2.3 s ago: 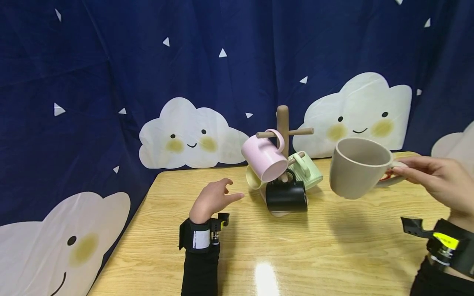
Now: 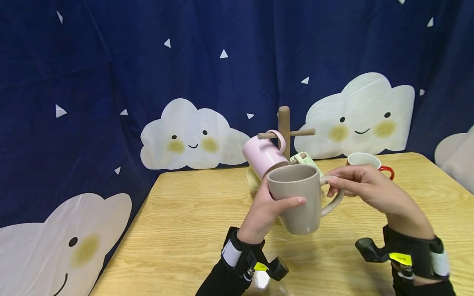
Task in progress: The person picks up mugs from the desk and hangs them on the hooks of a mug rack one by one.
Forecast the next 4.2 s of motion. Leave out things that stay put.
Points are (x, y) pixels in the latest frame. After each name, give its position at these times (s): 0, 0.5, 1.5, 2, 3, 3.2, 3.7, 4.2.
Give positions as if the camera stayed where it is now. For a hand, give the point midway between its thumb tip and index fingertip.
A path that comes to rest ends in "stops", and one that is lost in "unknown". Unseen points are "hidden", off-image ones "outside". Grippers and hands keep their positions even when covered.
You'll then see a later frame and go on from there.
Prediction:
beige mug: (296, 198) (313, 187) (303, 156) (294, 159) (303, 166) (308, 166) (299, 167) (299, 167)
left hand: (297, 181) (314, 174) (309, 156) (299, 157) (302, 162) (303, 163) (283, 159) (245, 164)
right hand: (329, 182) (393, 145) (391, 146) (380, 149) (370, 152) (369, 152) (370, 152) (354, 154)

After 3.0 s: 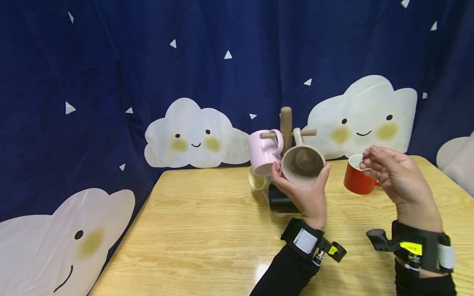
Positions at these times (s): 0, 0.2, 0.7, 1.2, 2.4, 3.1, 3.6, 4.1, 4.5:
left hand: (302, 162) (304, 163) (284, 158) (247, 163) (247, 170) (243, 168) (245, 169) (246, 169) (248, 170)
right hand: (370, 153) (369, 153) (370, 153) (354, 155) (315, 139) (315, 140) (311, 145) (312, 125) (301, 127)

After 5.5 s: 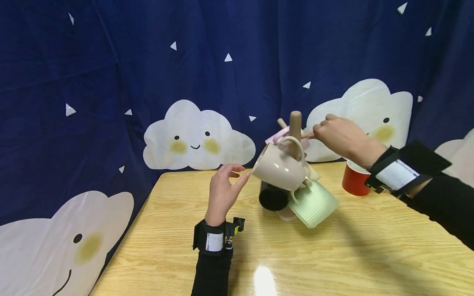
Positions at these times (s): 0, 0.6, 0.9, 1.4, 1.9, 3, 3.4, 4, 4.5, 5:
red mug with white inside: (357, 178) (357, 178) (357, 178) (357, 178) (357, 178) (357, 178) (357, 178) (364, 178) (370, 177) (395, 154)
wooden mug rack: (295, 140) (293, 146) (285, 146) (282, 135) (282, 145) stops
right hand: (317, 137) (310, 145) (299, 148) (287, 147) (304, 127) (384, 159) (385, 168) (383, 176) (386, 177) (410, 156)

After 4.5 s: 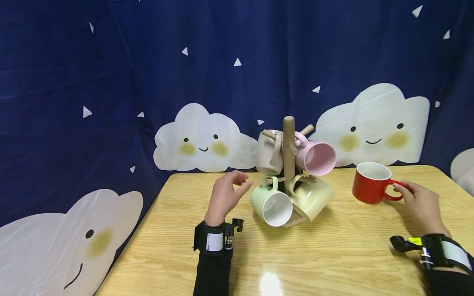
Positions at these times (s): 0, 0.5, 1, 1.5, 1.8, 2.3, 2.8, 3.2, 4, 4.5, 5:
red mug with white inside: (372, 183) (388, 159) hidden hidden (307, 197) (287, 205) (286, 208) (288, 206) (288, 207) (279, 194) (280, 178)
left hand: (253, 180) (252, 180) (260, 182) (264, 185) (266, 185) (264, 182) (266, 173) (294, 191) (297, 191) (282, 179) (274, 167)
right hand: (399, 185) (425, 163) (438, 154) (390, 167) (355, 181) (323, 195) (321, 199) (321, 198) (321, 196) (360, 172) (357, 173)

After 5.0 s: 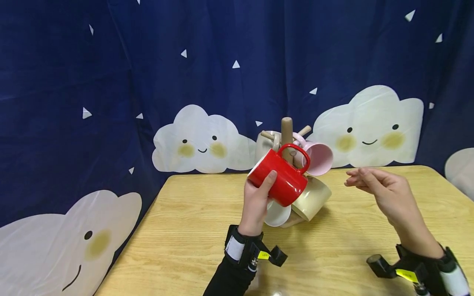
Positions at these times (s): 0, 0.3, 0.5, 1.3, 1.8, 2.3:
right hand: (354, 172) (351, 174) (350, 174) (345, 178) (343, 179) (342, 180)

